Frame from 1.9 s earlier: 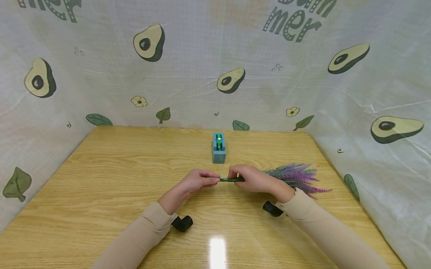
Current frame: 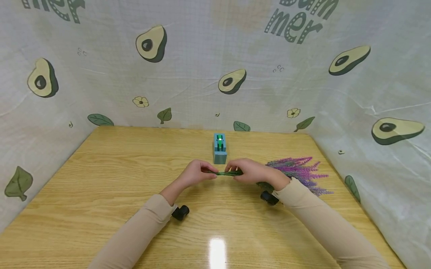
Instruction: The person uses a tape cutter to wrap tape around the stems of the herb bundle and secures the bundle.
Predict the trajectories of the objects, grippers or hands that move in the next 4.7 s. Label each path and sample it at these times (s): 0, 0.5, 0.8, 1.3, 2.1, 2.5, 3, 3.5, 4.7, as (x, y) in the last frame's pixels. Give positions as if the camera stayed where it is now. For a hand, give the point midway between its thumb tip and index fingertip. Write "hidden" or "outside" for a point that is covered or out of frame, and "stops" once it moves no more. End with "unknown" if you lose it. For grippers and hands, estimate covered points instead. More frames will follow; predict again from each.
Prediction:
purple lavender herb bundle: (276, 173) (275, 170) (276, 171) (273, 168) (275, 172) (273, 166) (274, 164) (273, 165) (271, 160)
left hand: (218, 177) (220, 173) (218, 175) (219, 172) (219, 172) (220, 169) (219, 169) (219, 167) (219, 164)
right hand: (230, 177) (231, 175) (229, 175) (230, 175) (230, 174) (231, 171) (230, 170) (229, 168) (231, 166)

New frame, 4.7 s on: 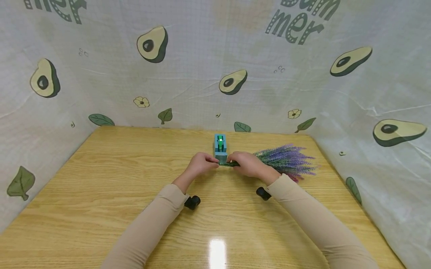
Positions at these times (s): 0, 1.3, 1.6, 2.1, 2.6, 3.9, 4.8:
left hand: (220, 165) (219, 162) (219, 161) (218, 159) (219, 156) (221, 164) unknown

